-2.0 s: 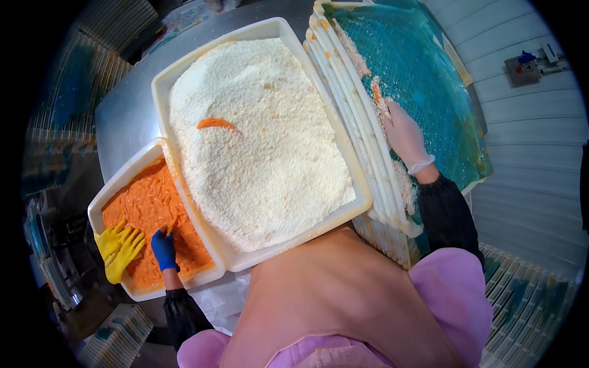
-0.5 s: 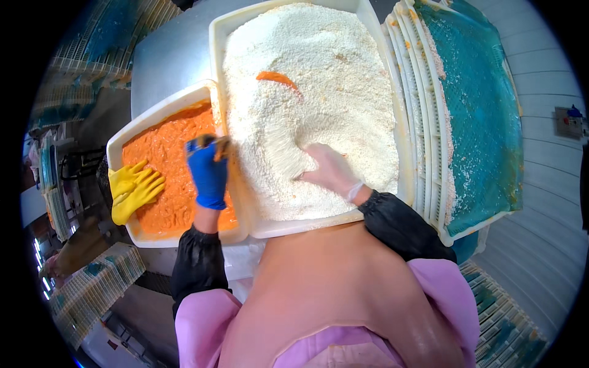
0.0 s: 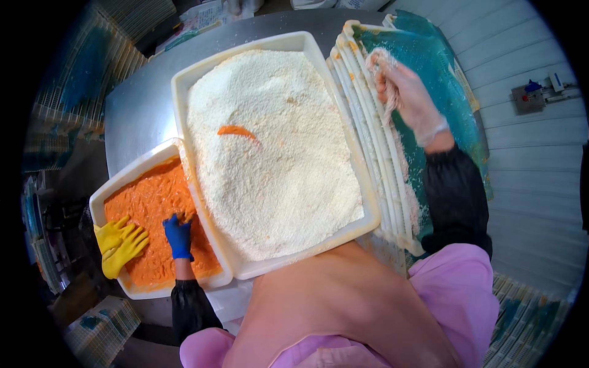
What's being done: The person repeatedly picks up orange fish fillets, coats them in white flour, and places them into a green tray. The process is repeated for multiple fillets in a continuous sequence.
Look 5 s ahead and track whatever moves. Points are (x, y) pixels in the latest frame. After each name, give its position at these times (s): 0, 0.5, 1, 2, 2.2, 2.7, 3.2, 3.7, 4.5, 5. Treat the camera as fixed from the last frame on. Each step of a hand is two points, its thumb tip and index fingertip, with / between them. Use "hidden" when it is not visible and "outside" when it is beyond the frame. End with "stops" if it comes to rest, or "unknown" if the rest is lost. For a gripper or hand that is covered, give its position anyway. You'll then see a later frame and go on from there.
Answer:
orange fish fillet strip: (237, 131) (237, 131) (237, 131) (237, 131) (237, 131) (240, 130) (227, 127) (260, 151) (417, 66) (384, 66)
orange fish fillet strip: (385, 81) (379, 70) stops
left hand: (189, 221)/(182, 217) (176, 230)/(172, 226) (180, 225)/(176, 226) (255, 172)/(261, 164) (229, 142)/(238, 135) (224, 131)/(228, 119) (202, 119)/(202, 104) (179, 161)/(181, 151) (177, 205)/(177, 195) (180, 212)/(180, 202)
right hand: (380, 65)/(368, 69) (378, 62)/(377, 51) (409, 88)/(397, 75) (335, 229)/(321, 206) (329, 225)/(317, 204) (259, 151)/(259, 133) (227, 132)/(240, 101) (246, 135)/(245, 139) (406, 43)/(400, 49) (391, 68)/(393, 61)

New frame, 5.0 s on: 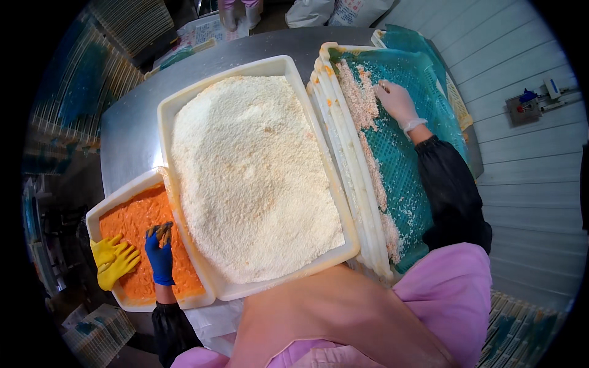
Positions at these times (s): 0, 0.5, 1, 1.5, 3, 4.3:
orange fish fillet strip: hidden hidden hidden hidden (275, 212) (380, 109)
left hand: (168, 233)/(168, 224) (168, 227)/(168, 218) (165, 233)/(166, 228) (173, 225)/(168, 222) (173, 220)/(168, 216) (170, 255)/(167, 249)
right hand: (376, 89)/(379, 81) (366, 77)/(362, 59) (372, 105)/(372, 72) (323, 241)/(319, 181) (283, 216)/(284, 210) (378, 79)/(372, 68)

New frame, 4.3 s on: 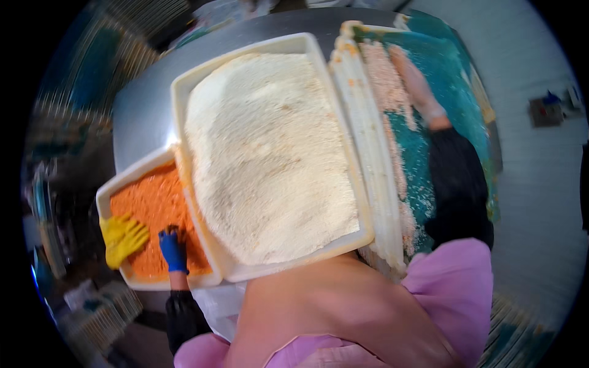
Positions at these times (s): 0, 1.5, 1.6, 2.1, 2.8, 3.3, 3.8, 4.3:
orange fish fillet strip: hidden (222, 202) (244, 201) (245, 203) (430, 208) (410, 226) stops
orange fish fillet strip: hidden hidden hidden hidden hidden (195, 201) (260, 217) (260, 217)
left hand: (180, 234)/(177, 228) (209, 211)/(213, 207) (223, 213)/(228, 209) (172, 232)/(170, 227) (161, 227)/(160, 223) (194, 208)/(195, 199) (188, 230)/(187, 225) (187, 230)/(180, 222)
right hand: (401, 62)/(394, 50) (315, 227)/(316, 210) (315, 227)/(316, 210) (247, 209)/(255, 185) (423, 215)/(425, 200) (411, 233)/(413, 207) (331, 251)/(325, 227) (322, 253)/(310, 233)

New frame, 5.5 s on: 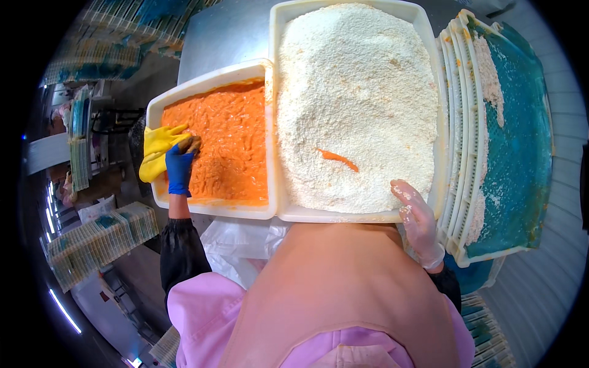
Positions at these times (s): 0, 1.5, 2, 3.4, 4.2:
orange fish fillet strip: (340, 158) (448, 138) (486, 144) stops
left hand: (196, 145)/(196, 139) (235, 175)/(235, 171) (223, 164)/(226, 158) (326, 167)/(333, 163) (221, 126)/(222, 119)
right hand: (403, 209)/(396, 191) (446, 135)/(437, 131) (493, 139)/(492, 126) (422, 206)/(406, 174) (413, 202)/(397, 177)

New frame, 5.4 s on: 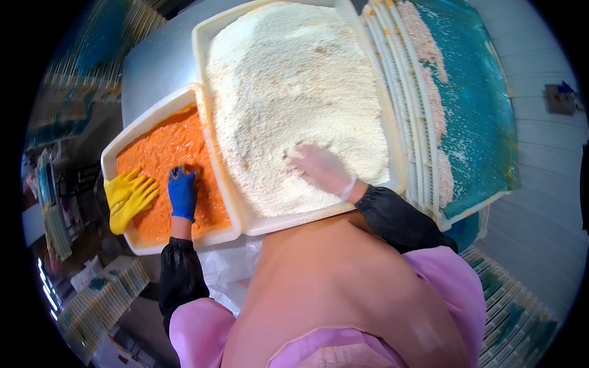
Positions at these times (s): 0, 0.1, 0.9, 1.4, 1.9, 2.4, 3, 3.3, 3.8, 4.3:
orange fish fillet strip: (293, 160) (296, 168) (442, 109) (447, 106) (444, 105) (444, 105) hidden hidden hidden hidden
orange fish fillet strip: hidden hidden hidden hidden (188, 148) (309, 107) (456, 92) (449, 113) (448, 106) (448, 106)
orange fish fillet strip: hidden hidden hidden hidden hidden hidden hidden hidden (212, 141) (294, 160)
left hand: (192, 180)/(192, 177) (191, 181)/(191, 177) (186, 196)/(187, 188) (172, 189)/(170, 179) (194, 151)/(196, 143) (217, 151)/(222, 144) (196, 161)/(193, 157) (182, 169)/(181, 166) (212, 149)/(211, 141) (200, 154)/(199, 147)
right hand: (306, 173)/(295, 159) (307, 174)/(297, 161) (447, 107)/(446, 94) (463, 96)/(446, 78) (434, 148)/(418, 117) (291, 165)/(296, 145) (455, 95)/(455, 87) (455, 110)/(454, 94) (443, 138)/(430, 106) (361, 183)/(346, 160)

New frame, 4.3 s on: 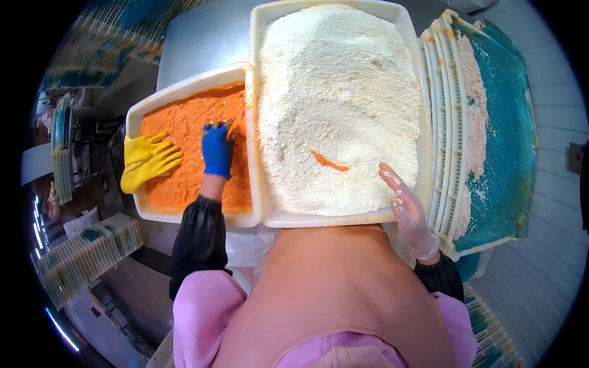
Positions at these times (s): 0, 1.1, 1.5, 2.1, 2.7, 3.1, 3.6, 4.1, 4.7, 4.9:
orange fish fillet strip: hidden (339, 116) (402, 115) (474, 66) (479, 67) (479, 67) hidden hidden hidden hidden
orange fish fillet strip: hidden hidden hidden hidden (207, 156) (327, 109) (367, 126) (487, 128) (486, 139) (486, 139)
left hand: (233, 135)/(233, 127) (305, 105)/(312, 99) (218, 175)/(219, 167) (213, 192)/(212, 189) (209, 156)/(205, 152) (298, 119)/(301, 117) (231, 142)/(230, 137) (226, 184)/(223, 179) (218, 167)/(218, 164) (215, 154)/(214, 150)
right hand: (392, 200)/(382, 175) (348, 131)/(365, 111) (400, 108)/(393, 113) (478, 68)/(478, 65) (475, 108)/(457, 86) (387, 177)/(387, 161) (363, 125)/(364, 121) (490, 131)/(492, 125) (502, 132)/(496, 114) (497, 159)/(484, 129)

